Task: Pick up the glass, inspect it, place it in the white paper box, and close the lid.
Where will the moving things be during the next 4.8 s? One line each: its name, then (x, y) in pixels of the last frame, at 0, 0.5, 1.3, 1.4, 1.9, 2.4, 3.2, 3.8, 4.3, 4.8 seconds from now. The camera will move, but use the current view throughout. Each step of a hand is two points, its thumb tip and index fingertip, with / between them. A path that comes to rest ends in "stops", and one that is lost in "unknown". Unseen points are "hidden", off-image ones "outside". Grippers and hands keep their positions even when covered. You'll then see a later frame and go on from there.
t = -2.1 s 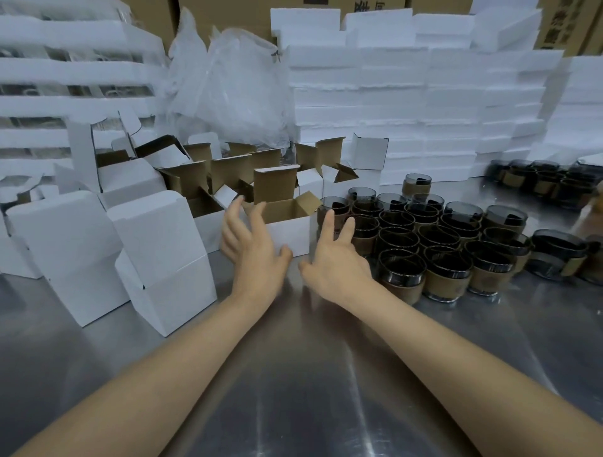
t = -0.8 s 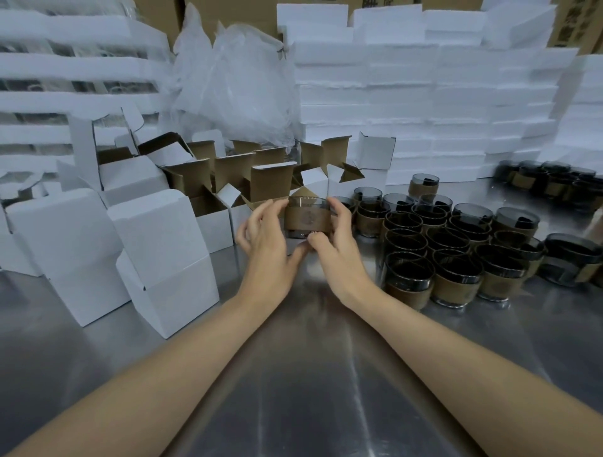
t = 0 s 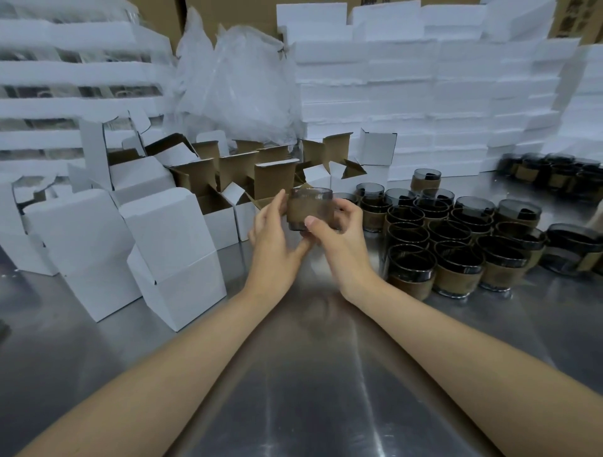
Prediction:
smoked glass with brown sleeve: (310, 208) (306, 206) (315, 211) (313, 207) (307, 212) (311, 219) (323, 223) (308, 225) (313, 224) (313, 214)
small white paper box: (278, 191) (278, 191) (278, 191) (278, 191) (278, 191) (278, 191) (278, 191) (278, 191) (278, 191) (286, 216)
left hand: (313, 230)/(284, 188) (304, 226)/(278, 181) (322, 232)/(296, 192) (323, 231)/(292, 194) (317, 237)/(286, 193) (310, 245)/(300, 188) (332, 246)/(315, 198) (283, 207)/(291, 187) (273, 219)/(275, 197) (284, 228)/(265, 192)
right hand: (306, 217)/(330, 199) (322, 213)/(308, 206) (330, 212)/(291, 223) (335, 206)/(293, 215) (331, 204)/(297, 210) (333, 209)/(307, 210) (335, 208)/(319, 199) (320, 209)/(291, 222) (327, 207)/(299, 215) (331, 200)/(307, 204)

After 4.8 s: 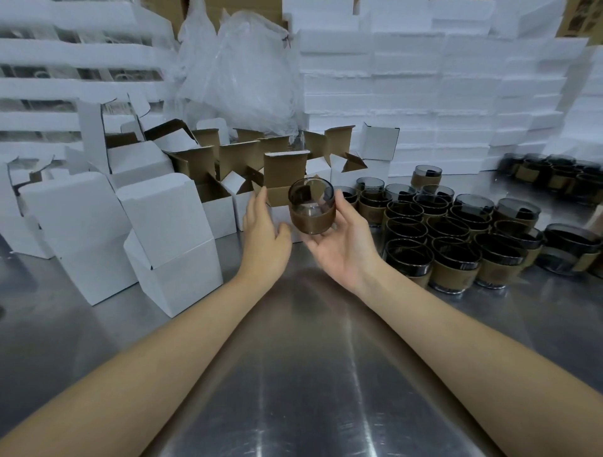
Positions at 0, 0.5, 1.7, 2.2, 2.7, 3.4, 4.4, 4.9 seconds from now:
smoked glass with brown sleeve: (312, 205) (312, 234) (325, 211) (338, 190) (328, 204) (311, 198) (311, 216) hidden
small white paper box: (285, 205) (287, 204) (291, 211) (308, 229) (319, 241) (309, 238) (309, 236) (309, 242)
left hand: (283, 218)/(265, 182) (279, 215)/(277, 194) (293, 222)/(278, 198) (316, 226)/(309, 222) (330, 229)/(312, 229) (311, 220)/(293, 220) (283, 211)/(284, 183) (288, 206)/(306, 206)
right hand: (331, 192)/(307, 195) (329, 202)/(299, 209) (354, 187)/(329, 184) (353, 165)/(337, 187) (355, 165)/(331, 197) (312, 202)/(326, 175) (332, 196)/(328, 188) (322, 214)/(312, 204)

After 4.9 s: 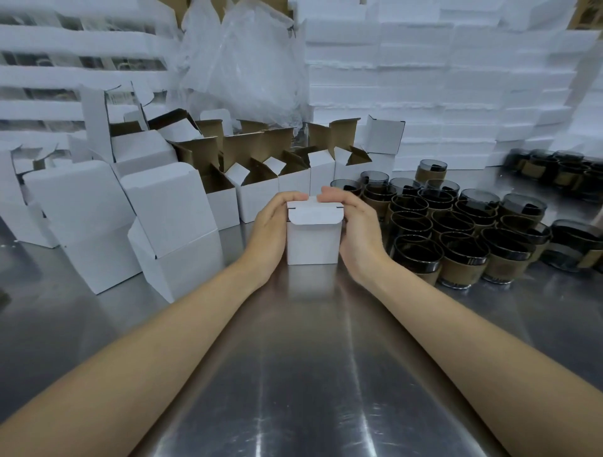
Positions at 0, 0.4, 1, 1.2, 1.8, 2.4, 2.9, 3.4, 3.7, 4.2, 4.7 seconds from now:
small white paper box: (314, 234) (317, 236) (313, 230) (311, 228) (379, 115) (386, 98) stops
small white paper box: (253, 191) (253, 191) (253, 191) (253, 191) (253, 191) (253, 191) (253, 191) (253, 191) (253, 191) (255, 184) (296, 210)
left hand: (292, 198)/(310, 198) (309, 195)/(314, 190) (313, 202)/(301, 183) (327, 208)/(290, 182) (301, 194)/(300, 189) (296, 198)/(296, 193) (298, 200)/(305, 202) (294, 211)/(299, 216) (291, 219)/(298, 204) (281, 209)/(263, 193) (303, 198)/(295, 178)
right hand: (326, 206)/(316, 196) (332, 183)/(313, 191) (319, 200)/(311, 193) (324, 198)/(308, 203) (384, 149)/(405, 81) (399, 117)/(402, 83) (394, 115)/(393, 76) (302, 195)/(290, 206) (314, 224)/(311, 242) (274, 201)/(266, 170) (319, 201)/(319, 214)

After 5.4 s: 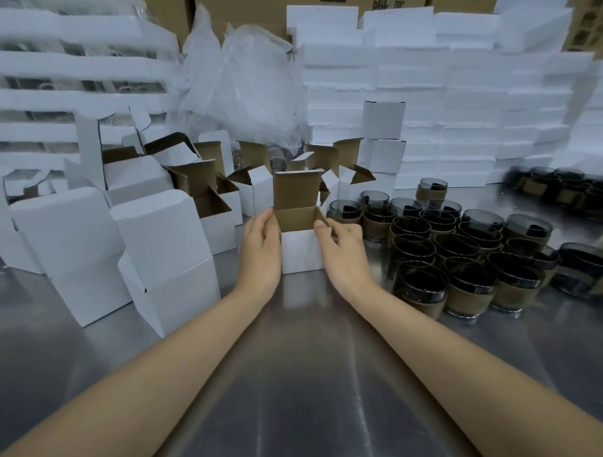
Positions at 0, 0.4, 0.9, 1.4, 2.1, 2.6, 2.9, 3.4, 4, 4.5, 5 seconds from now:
smoked glass with brown sleeve: (345, 214) (345, 214) (334, 233) (317, 243) (307, 227) (303, 216) (304, 226) (307, 216) (318, 219) stops
small white paper box: (301, 240) (261, 214) stops
left hand: (271, 217)/(273, 205) (292, 218)/(279, 198) (299, 245)/(310, 241) (326, 260)/(324, 213) (325, 252)/(299, 205) (313, 237)/(288, 194) (313, 242)/(299, 215) (306, 239)/(288, 206) (319, 243)/(300, 192) (315, 243)/(297, 188) (325, 246)/(305, 195)
right hand: (318, 220)/(316, 219) (342, 235)/(348, 201) (331, 226)/(328, 204) (310, 220)/(303, 203) (330, 219)/(304, 220) (320, 214)/(321, 211) (326, 220)/(317, 213) (326, 207)/(306, 211) (340, 214)/(307, 216) (335, 212)/(303, 215) (336, 217)/(297, 222)

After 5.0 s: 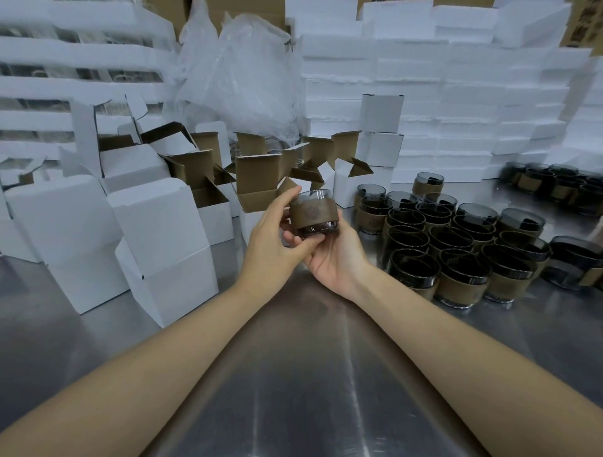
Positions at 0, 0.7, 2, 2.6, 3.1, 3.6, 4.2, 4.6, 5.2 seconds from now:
smoked glass with brown sleeve: (314, 214) (311, 212) (302, 210) (309, 199) (308, 208) (319, 197) (315, 191) (314, 218) (304, 225)
small white paper box: (258, 204) (258, 204) (258, 204) (258, 204) (258, 204) (272, 207) (299, 229) (309, 238) (307, 239)
left hand: (321, 237)/(303, 186) (320, 241)/(283, 177) (287, 202)/(291, 183) (309, 221)/(294, 190) (315, 234)/(289, 197) (289, 225)/(284, 200) (290, 210)/(260, 194) (301, 217)/(284, 199) (281, 201)/(278, 194)
right hand: (333, 208)/(294, 214) (332, 209)/(304, 206) (327, 193)/(292, 219) (323, 200)/(305, 204) (305, 211)/(301, 204) (305, 202)/(336, 182) (295, 207)/(330, 182) (304, 213)/(311, 207) (335, 195)/(337, 188)

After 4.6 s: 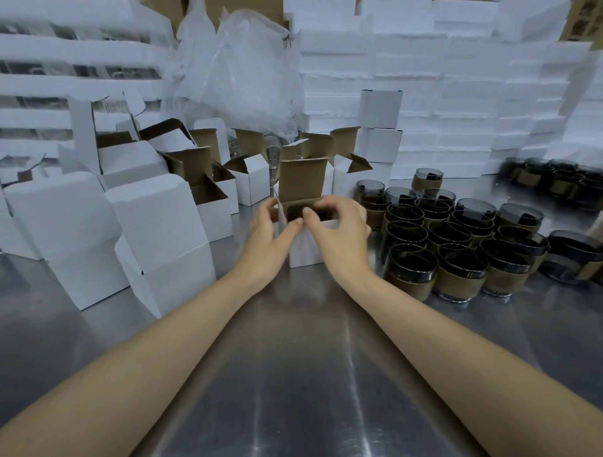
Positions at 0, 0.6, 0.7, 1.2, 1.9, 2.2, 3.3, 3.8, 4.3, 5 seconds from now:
smoked glass with brown sleeve: (312, 213) (302, 220) (302, 220) (302, 220) (303, 225) hidden hidden hidden hidden hidden
small white paper box: (307, 234) (305, 233) (304, 234) (303, 245) (303, 240) (304, 237) (303, 238) (299, 241) (299, 238) (295, 230)
left hand: (300, 213)/(282, 195) (280, 197)/(277, 190) (290, 203)/(277, 193) (295, 197)/(305, 193) (277, 189)/(301, 193) (289, 200)/(295, 199) (300, 211)/(294, 199) (286, 202)/(293, 205) (298, 204)/(295, 197) (302, 205)/(275, 189)
right hand: (303, 209)/(309, 203) (334, 191)/(335, 184) (330, 192)/(332, 185) (308, 220)/(305, 191) (329, 189)/(313, 195) (325, 195)/(313, 197) (321, 196)/(314, 200) (312, 208)/(306, 210) (308, 205)/(304, 209) (309, 223)/(299, 203)

